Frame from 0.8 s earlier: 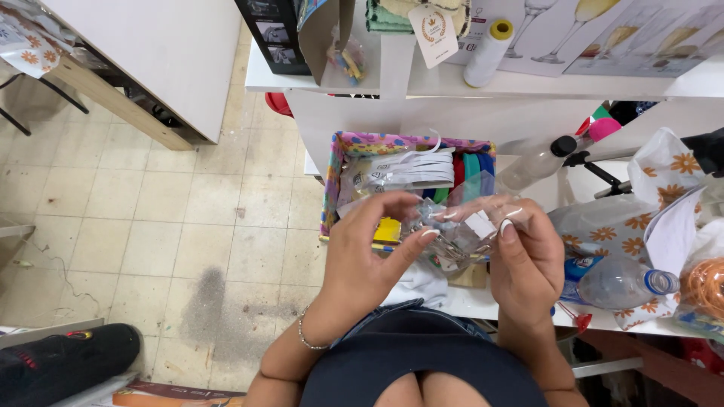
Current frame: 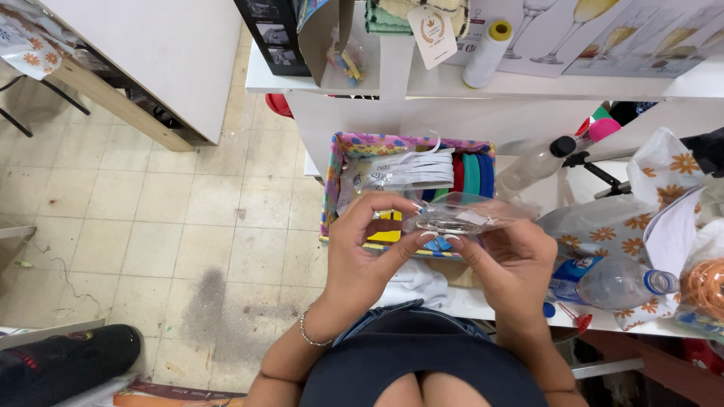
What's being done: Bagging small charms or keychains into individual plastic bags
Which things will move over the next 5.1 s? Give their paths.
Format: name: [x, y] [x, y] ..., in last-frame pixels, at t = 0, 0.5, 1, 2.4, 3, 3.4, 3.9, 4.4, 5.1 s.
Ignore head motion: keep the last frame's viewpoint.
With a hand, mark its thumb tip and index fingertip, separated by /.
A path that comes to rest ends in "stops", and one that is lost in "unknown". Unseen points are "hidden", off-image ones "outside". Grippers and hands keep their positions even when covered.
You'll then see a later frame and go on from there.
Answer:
small clear plastic bag of metal pieces: [462, 217] [438, 216] [441, 237] [425, 263] [449, 260] [441, 256] [438, 257] [436, 261] [447, 285]
left hand: [430, 234]/[413, 210] [431, 232]/[418, 200] [429, 248]/[431, 217] [404, 251]/[408, 247] [435, 267]/[438, 247] [422, 249]/[424, 236] [413, 253]/[418, 220] [410, 238]/[411, 217] [412, 245]/[417, 230]
right hand: [449, 238]/[466, 217] [441, 239]/[459, 205] [454, 238]/[457, 223] [417, 268]/[427, 248] [457, 248]/[476, 241] [441, 257]/[474, 232] [433, 255]/[445, 227] [432, 260]/[439, 238] [455, 272]/[455, 260]

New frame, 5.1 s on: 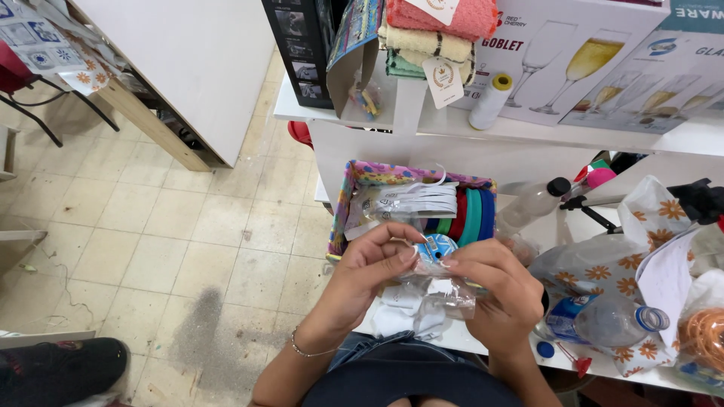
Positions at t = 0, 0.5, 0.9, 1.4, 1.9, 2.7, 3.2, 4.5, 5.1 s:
small clear plastic bag of metal pieces: [443, 289] [442, 282] [469, 288] [454, 266] [446, 258] [417, 257] [441, 253] [714, 393] outside
left hand: [414, 253]/[419, 241] [425, 253]/[439, 249] [433, 261]/[444, 253] [420, 267]/[437, 247] [428, 254]/[430, 259] [395, 252]/[399, 269] [430, 293]/[459, 279] [705, 391]/[697, 361] outside
right hand: [451, 276]/[451, 266] [455, 264]/[452, 267] [476, 271]/[497, 256] [455, 251]/[457, 250] [448, 259]/[463, 266] [430, 276]/[472, 254] [448, 262]/[482, 249] [686, 400]/outside outside

